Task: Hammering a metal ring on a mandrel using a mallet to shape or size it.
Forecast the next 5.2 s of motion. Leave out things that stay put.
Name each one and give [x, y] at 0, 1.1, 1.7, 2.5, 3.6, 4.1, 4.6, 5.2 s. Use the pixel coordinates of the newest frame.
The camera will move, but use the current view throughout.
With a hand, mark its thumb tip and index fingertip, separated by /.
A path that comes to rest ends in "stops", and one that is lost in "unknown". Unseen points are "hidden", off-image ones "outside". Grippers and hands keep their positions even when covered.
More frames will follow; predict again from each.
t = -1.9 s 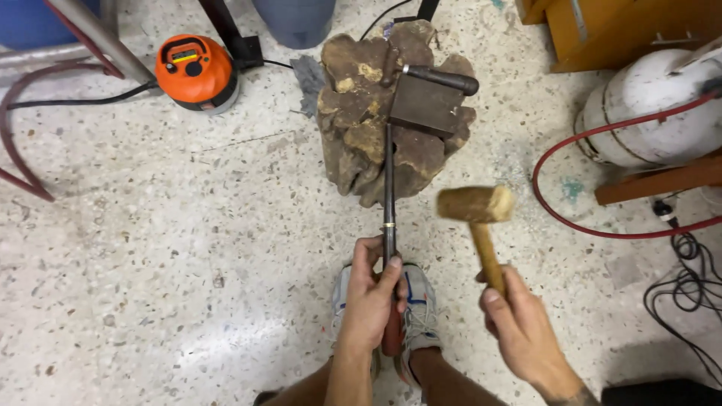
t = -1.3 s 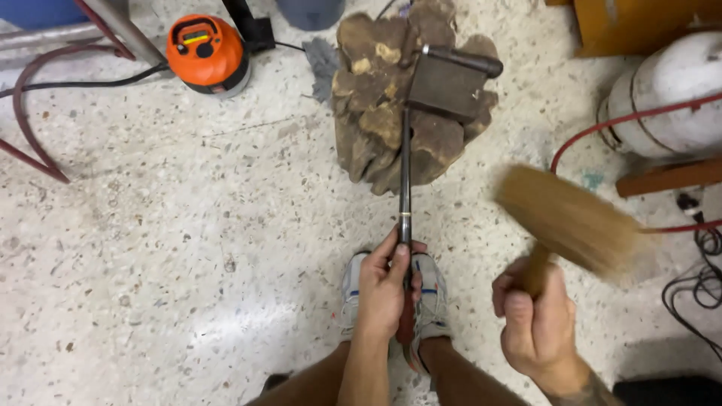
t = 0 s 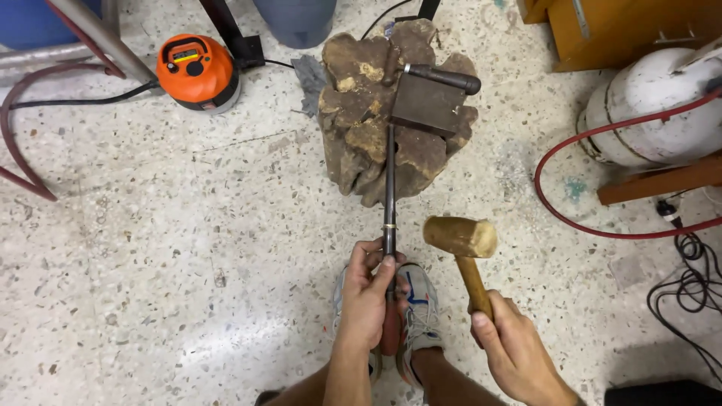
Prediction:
wooden-handled mallet: [467, 262] [435, 252] [463, 253] [435, 250] [498, 262] [469, 249] [428, 253] [527, 272]
left hand: [393, 259]/[389, 252] [386, 255]/[396, 251] [393, 252]/[392, 254] [389, 253]/[394, 255] [382, 248]/[398, 252] [379, 249]/[397, 248] [377, 248]/[396, 252] [390, 252]/[391, 254]
right hand: [476, 314]/[475, 326] [450, 302]/[448, 314] [470, 304]/[470, 318] [448, 299]/[444, 290] [480, 304]/[468, 304] [465, 299]/[470, 307] [440, 298]/[441, 297] [479, 301]/[471, 305]

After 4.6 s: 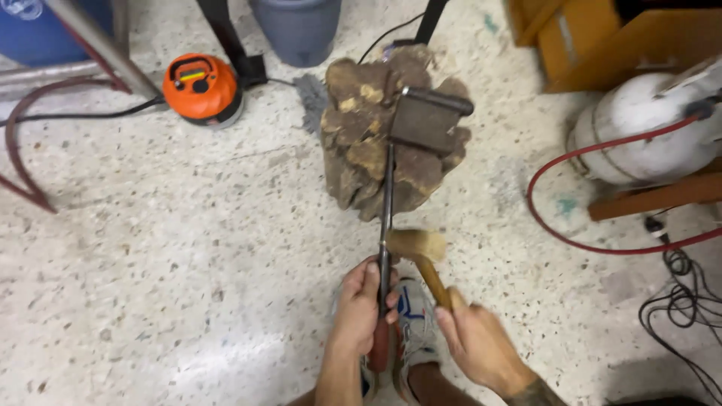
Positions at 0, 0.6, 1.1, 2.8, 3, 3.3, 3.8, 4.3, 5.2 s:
wooden-handled mallet: [425, 266] [520, 285] [515, 265] hidden outside hidden hidden hidden [519, 306]
dark steel mandrel with red handle: [385, 255] [389, 252] [386, 253] hidden hidden hidden hidden hidden [501, 381]
gold ring: [385, 242] [389, 238] [386, 238] hidden hidden hidden hidden hidden outside
right hand: [437, 311]/[438, 310] [474, 314]/[467, 318] [470, 307]/[464, 315] unknown

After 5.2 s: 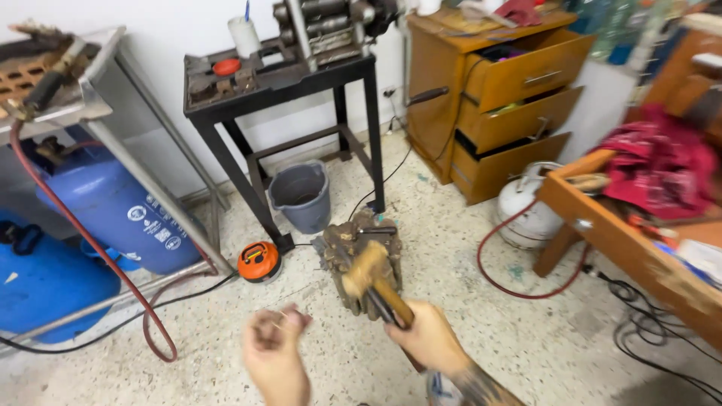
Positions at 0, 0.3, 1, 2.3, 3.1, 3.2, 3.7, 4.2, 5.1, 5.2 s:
wooden-handled mallet: [381, 289] [345, 229] [361, 226] [359, 240] stops
dark steel mandrel with red handle: [391, 321] [352, 260] [357, 254] hidden hidden hidden hidden hidden hidden hidden
gold ring: [274, 327] [336, 316] [342, 272] hidden hidden [420, 348] outside outside outside outside
left hand: [292, 317]/[277, 316] [346, 304]/[334, 310] [352, 266]/[342, 271] unknown
right hand: [388, 331]/[406, 330] [344, 261]/[352, 259] [360, 246]/[369, 253] outside outside outside outside outside outside outside

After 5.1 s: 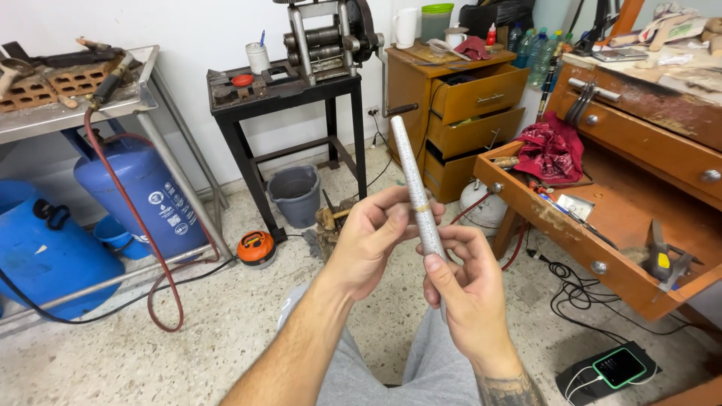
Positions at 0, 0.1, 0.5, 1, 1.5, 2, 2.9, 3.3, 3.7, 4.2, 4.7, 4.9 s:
gold ring: [421, 208] [423, 209] [425, 207] [419, 214] [361, 158] [380, 165] [430, 236] [436, 230] [437, 230] [375, 167] [423, 244] [430, 246]
silver ring sizing stick: [420, 203] [422, 205] [423, 204] [416, 206] [387, 225] [406, 239] [427, 230] [434, 224] [433, 225] [405, 248] [420, 242] [426, 241]
left hand: [409, 210]/[431, 204] [410, 212]/[432, 208] [417, 208]/[433, 205] [410, 215]/[427, 223] [370, 163]/[386, 164] [367, 161]/[403, 168] [426, 237]/[443, 236] [408, 224]/[431, 215] [433, 229]/[445, 230] [371, 171]/[389, 170] [418, 239]/[441, 239] [413, 245]/[440, 236]
right hand: [429, 256]/[436, 238] [430, 258]/[438, 237] [431, 261]/[439, 240] [425, 268]/[438, 243] [413, 286]/[422, 264] [425, 297]/[428, 284] [439, 284]/[444, 271] [443, 281]/[449, 265] [433, 282]/[448, 261] [414, 306]/[427, 290] [431, 303]/[439, 285] [437, 297]/[445, 282]

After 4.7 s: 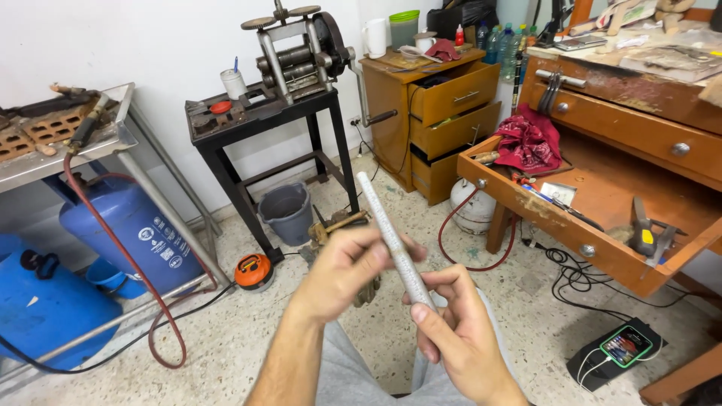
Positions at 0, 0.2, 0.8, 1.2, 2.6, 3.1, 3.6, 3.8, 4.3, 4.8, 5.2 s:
gold ring: [398, 250] [406, 251] [425, 269] [411, 256] [400, 271] [417, 271] [410, 250] [411, 247] [414, 251] [411, 255] [409, 259]
silver ring sizing stick: [397, 248] [403, 246] [419, 263] [408, 256] [450, 211] [441, 218] [461, 215] [473, 212] [481, 202] [479, 198] [487, 195]
left hand: [389, 247]/[415, 242] [387, 252]/[414, 240] [426, 281]/[440, 259] [407, 259]/[418, 250] [417, 289]/[388, 265] [416, 284]/[413, 256] [413, 259]/[399, 242] [415, 258]/[400, 240] [419, 262]/[400, 247] [414, 266]/[408, 244] [419, 272]/[403, 249]
right hand: [415, 307]/[422, 288] [420, 300]/[427, 284] [428, 308]/[435, 273] [425, 308]/[434, 281] [418, 267]/[416, 270] [430, 259]/[422, 273] [428, 268]/[447, 261] [428, 266]/[456, 260] [424, 257]/[455, 254] [425, 261]/[459, 251] [424, 262]/[462, 252]

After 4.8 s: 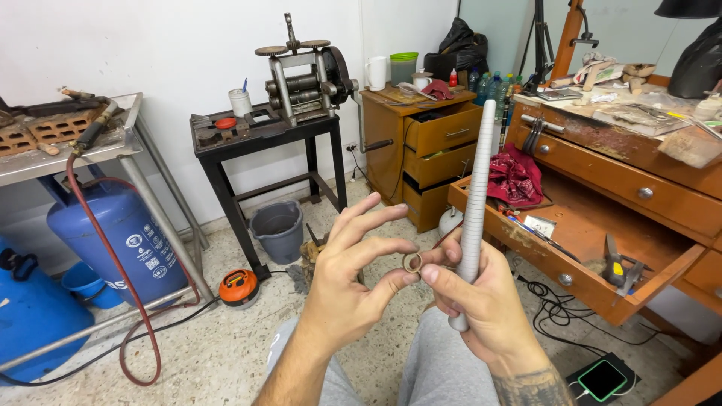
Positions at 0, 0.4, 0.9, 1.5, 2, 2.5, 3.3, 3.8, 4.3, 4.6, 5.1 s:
gold ring: [413, 262] [411, 264] [414, 265] [417, 262] [438, 255] [448, 250] [454, 247] [446, 240] [440, 237] stops
silver ring sizing stick: [474, 217] [481, 214] [482, 211] [481, 212] [474, 219] [480, 219] [489, 219] [537, 195] [519, 187] stops
left hand: [417, 270]/[413, 250] [421, 274]/[409, 254] [417, 275]/[410, 252] [421, 273]/[411, 252] [446, 268]/[439, 246] [456, 263]/[446, 244] [462, 260]/[446, 243] [455, 254]/[445, 243] [450, 250]/[438, 242] [444, 246]/[439, 244] [445, 253]/[440, 238]
right hand: [424, 269]/[454, 262] [424, 269]/[457, 262] [426, 265]/[459, 260] [426, 262]/[458, 259] [440, 256]/[461, 253] [452, 251]/[469, 250] [460, 250]/[476, 251] [453, 256]/[483, 235] [444, 247]/[474, 227] [442, 244]/[463, 219] [451, 243]/[458, 213]

